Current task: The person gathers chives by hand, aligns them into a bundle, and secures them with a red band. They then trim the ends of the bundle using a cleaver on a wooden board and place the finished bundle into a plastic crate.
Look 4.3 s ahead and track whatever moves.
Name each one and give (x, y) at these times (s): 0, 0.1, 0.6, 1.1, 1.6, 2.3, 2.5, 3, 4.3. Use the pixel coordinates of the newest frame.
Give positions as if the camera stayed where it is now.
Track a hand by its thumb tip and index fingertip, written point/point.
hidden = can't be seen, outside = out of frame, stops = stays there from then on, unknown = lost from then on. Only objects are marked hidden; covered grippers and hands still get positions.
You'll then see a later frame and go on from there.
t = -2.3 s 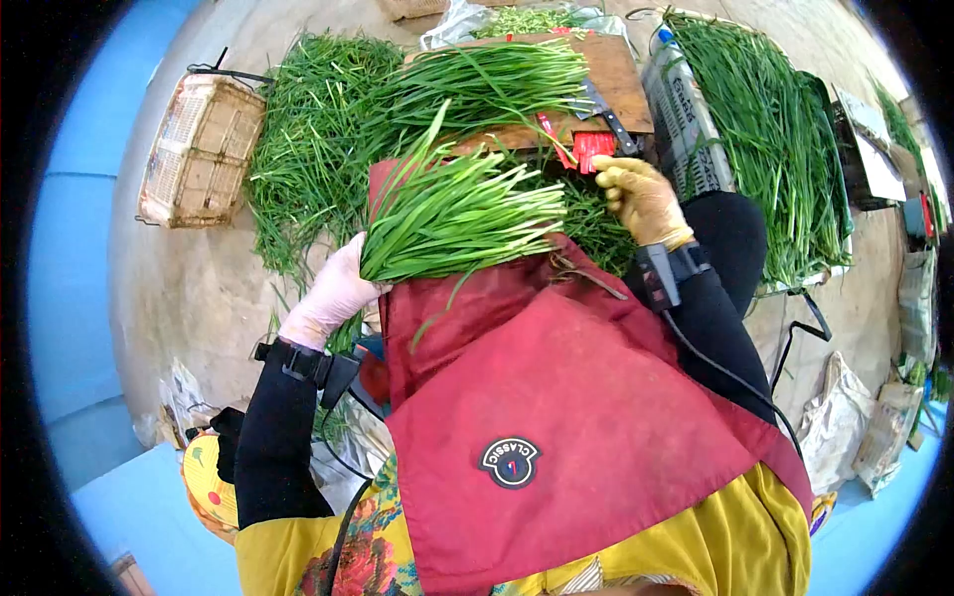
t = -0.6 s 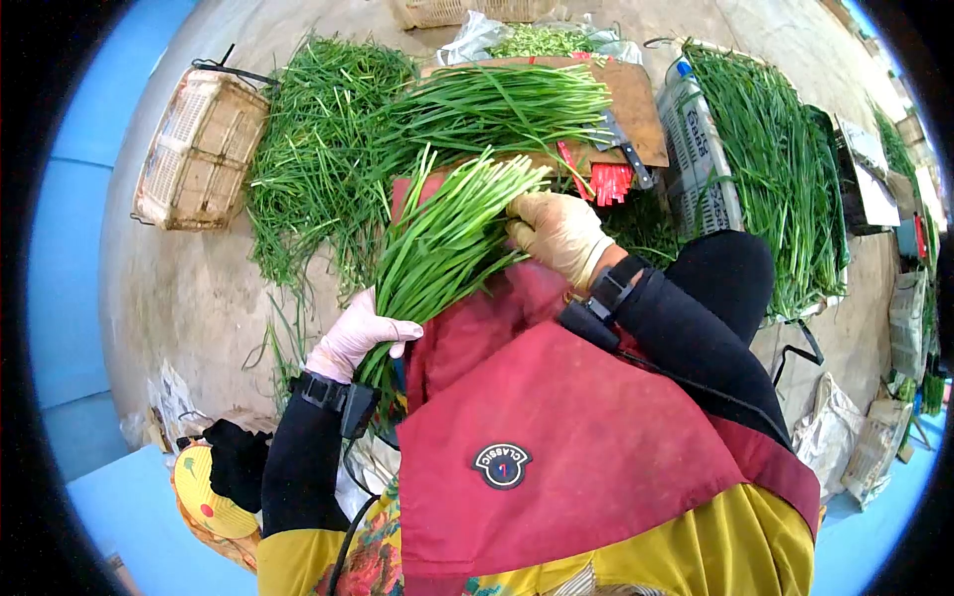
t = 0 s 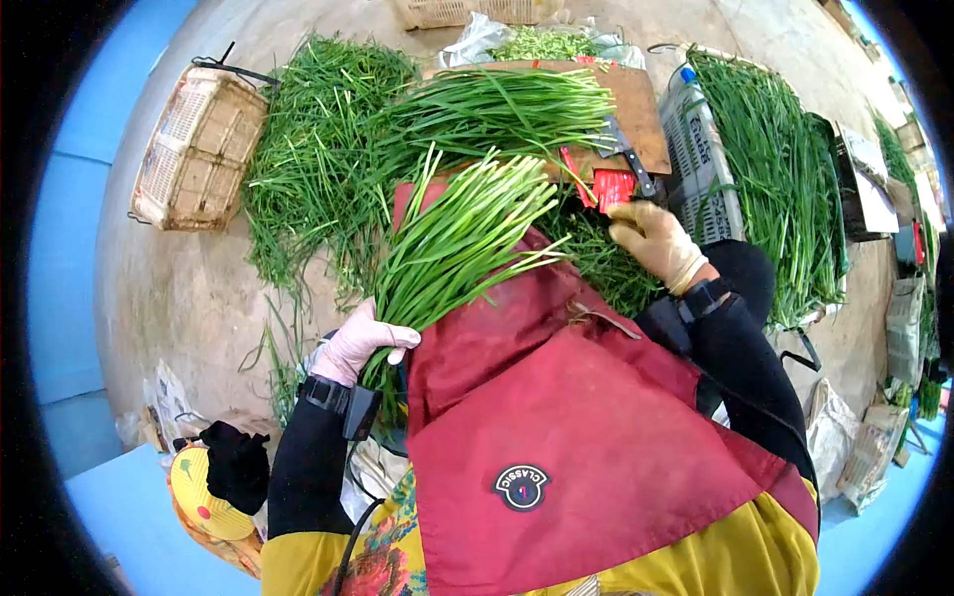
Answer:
bunch of green chives: (444, 253) (443, 252) (442, 256) (441, 253) (444, 253) (447, 249) (460, 248) (507, 256) (496, 256)
left hand: (417, 332)/(422, 300) (418, 332)/(422, 299) (419, 337)/(423, 298) (418, 337)/(422, 297) (416, 337)/(421, 303) (420, 334)/(421, 298) (429, 338)/(427, 299) (472, 365)/(445, 293) (505, 267)/(495, 214)
right hand: (614, 231)/(612, 211) (583, 220)/(571, 198) (541, 242)/(536, 221) (531, 227)/(521, 219) (669, 267)/(657, 253) (585, 278)/(588, 284) (546, 269)/(524, 239) (577, 202)/(545, 193) (544, 230)/(513, 193)

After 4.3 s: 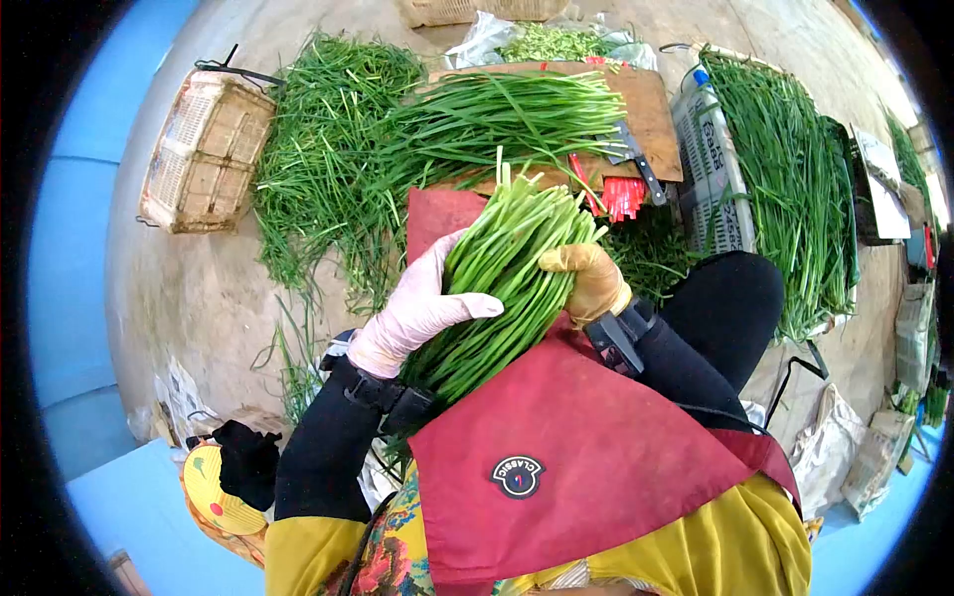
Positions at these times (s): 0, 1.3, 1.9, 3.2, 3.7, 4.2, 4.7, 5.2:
bunch of green chives: (499, 283) (525, 273) (536, 277) (515, 279) (517, 279) (517, 274) stops
left hand: (506, 300)/(498, 239) (517, 318)/(541, 267) (537, 317)/(544, 260) (516, 301)/(519, 256) (504, 287)/(529, 269) (516, 299)/(537, 277) (517, 313)/(529, 271) (514, 312)/(528, 270)
right hand: (548, 256)/(518, 215) (596, 205)/(554, 169) (582, 238)/(568, 230) (587, 242)/(546, 208) (572, 246)/(547, 192) (614, 218)/(606, 208) (686, 162)/(679, 165) (585, 263)/(587, 277)

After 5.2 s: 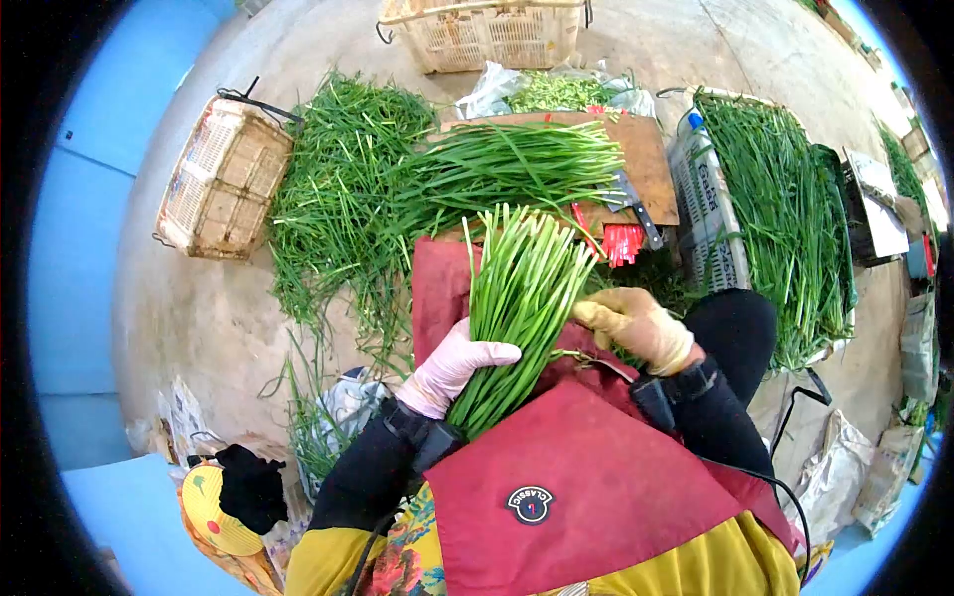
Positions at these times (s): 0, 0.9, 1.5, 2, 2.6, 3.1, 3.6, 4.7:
bunch of green chives: (514, 313) (510, 312) (512, 313) (524, 315) (523, 308) (522, 314) (530, 319) (548, 330)
left hand: (517, 350)/(530, 312) (485, 338)/(510, 311) (482, 337)/(502, 308) (503, 344)/(538, 309) (510, 353)/(528, 309) (501, 301)/(526, 300) (529, 353)/(548, 319) (549, 375)/(561, 324)
right hand: (581, 306)/(584, 319) (579, 274)/(549, 268) (590, 305)/(580, 304) (605, 245)/(579, 210) (655, 229)/(632, 239) (564, 269)/(546, 230) (569, 279)/(552, 235) (577, 278)/(580, 247)

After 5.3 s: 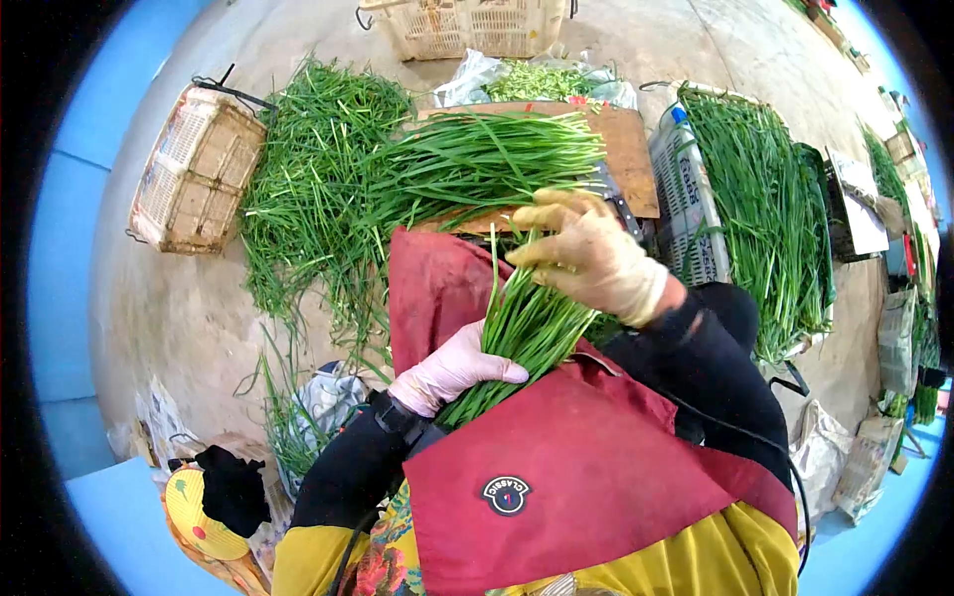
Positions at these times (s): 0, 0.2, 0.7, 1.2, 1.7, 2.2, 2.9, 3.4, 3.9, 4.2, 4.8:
bunch of green chives: (525, 331) (527, 321) (520, 319) (525, 307) (524, 330) (511, 308) (508, 309) (494, 304) (496, 304) (492, 304) (486, 300)
left hand: (529, 373)/(543, 327) (524, 374)/(538, 327) (511, 371)/(527, 320) (532, 333)/(498, 241) (490, 287)/(494, 218) (498, 322)/(529, 305) (505, 347)/(528, 318) (489, 339)/(515, 313) (489, 342)/(510, 301) (491, 344)/(507, 301) (499, 340)/(504, 297)
right hand: (540, 274)/(517, 255) (571, 211)/(562, 202) (655, 228)/(629, 213) (588, 274)/(532, 231) (574, 262)/(534, 216) (559, 272)/(545, 262) (542, 237)/(546, 230) (745, 171)/(730, 167) (669, 260)/(660, 240) (572, 258)/(571, 261) (511, 298)/(524, 304)

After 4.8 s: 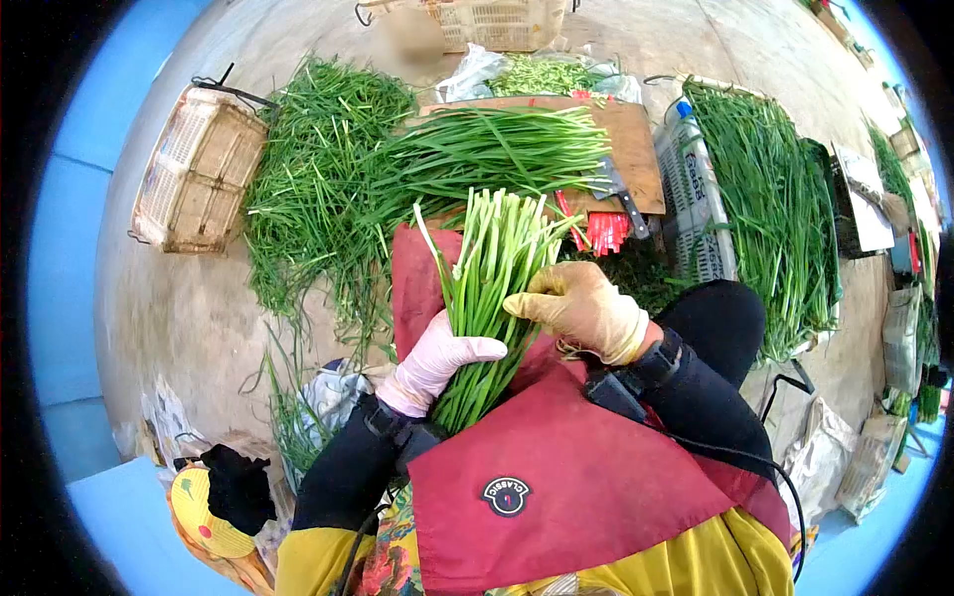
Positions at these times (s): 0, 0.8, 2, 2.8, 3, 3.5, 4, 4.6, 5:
bunch of green chives: (489, 301) (496, 305) (488, 305) (481, 301) (480, 298) (517, 308) (523, 308) (504, 347) (500, 359)
left hand: (503, 342)/(508, 297) (498, 352)/(516, 300) (485, 344)/(500, 302) (474, 342)/(489, 299) (475, 343)/(490, 298) (522, 347)/(533, 294) (531, 284)/(518, 261) (522, 208)/(512, 167) (639, 319)/(633, 247)
right hand: (515, 299)/(529, 305) (510, 272)/(518, 287) (712, 217)/(699, 192) (714, 162)/(696, 162) (677, 256)/(672, 223) (550, 239)/(504, 206) (534, 241)/(520, 215) (528, 246)/(509, 222) (574, 223)/(551, 210)

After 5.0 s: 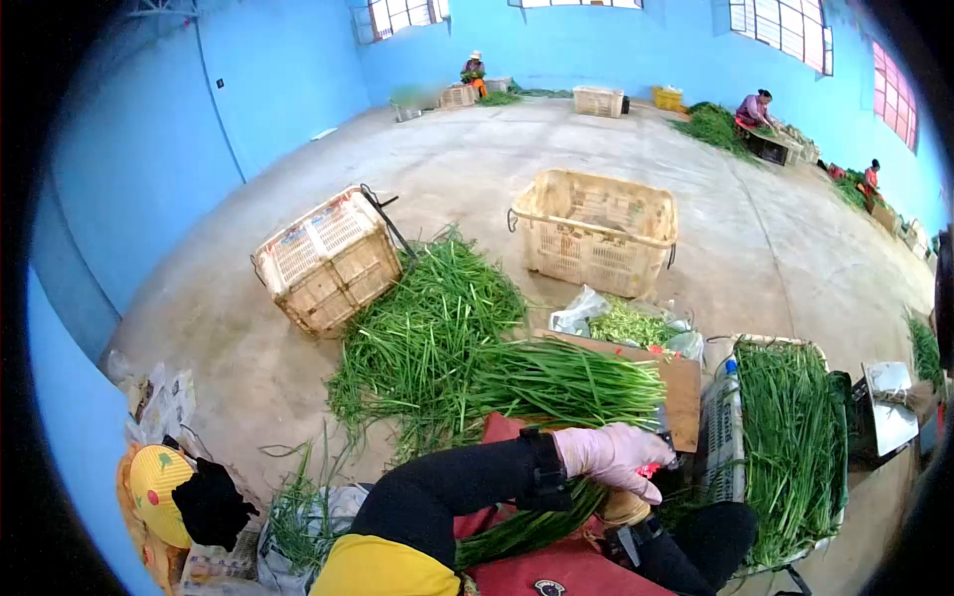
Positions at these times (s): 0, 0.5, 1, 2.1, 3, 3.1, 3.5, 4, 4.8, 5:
bunch of green chives: (540, 526) (677, 450) (713, 443) (506, 284) (594, 388) stops
left hand: (650, 501)/(658, 463) (554, 474)/(573, 440) (622, 455)/(627, 360) (539, 307)/(532, 285) (613, 392)/(622, 349) (612, 392)/(623, 347) (614, 401)/(626, 345) (603, 409)/(623, 357) (627, 392)/(636, 349) (634, 387)/(638, 347)
right hand: (624, 446)/(611, 435) (787, 410)/(780, 394) (754, 394)/(766, 364) (629, 446)/(627, 439) (666, 399)/(666, 389) (668, 398)/(669, 384) (630, 425)/(627, 426) (615, 460)/(610, 451) (781, 513)/(816, 502) (788, 518)/(812, 506)

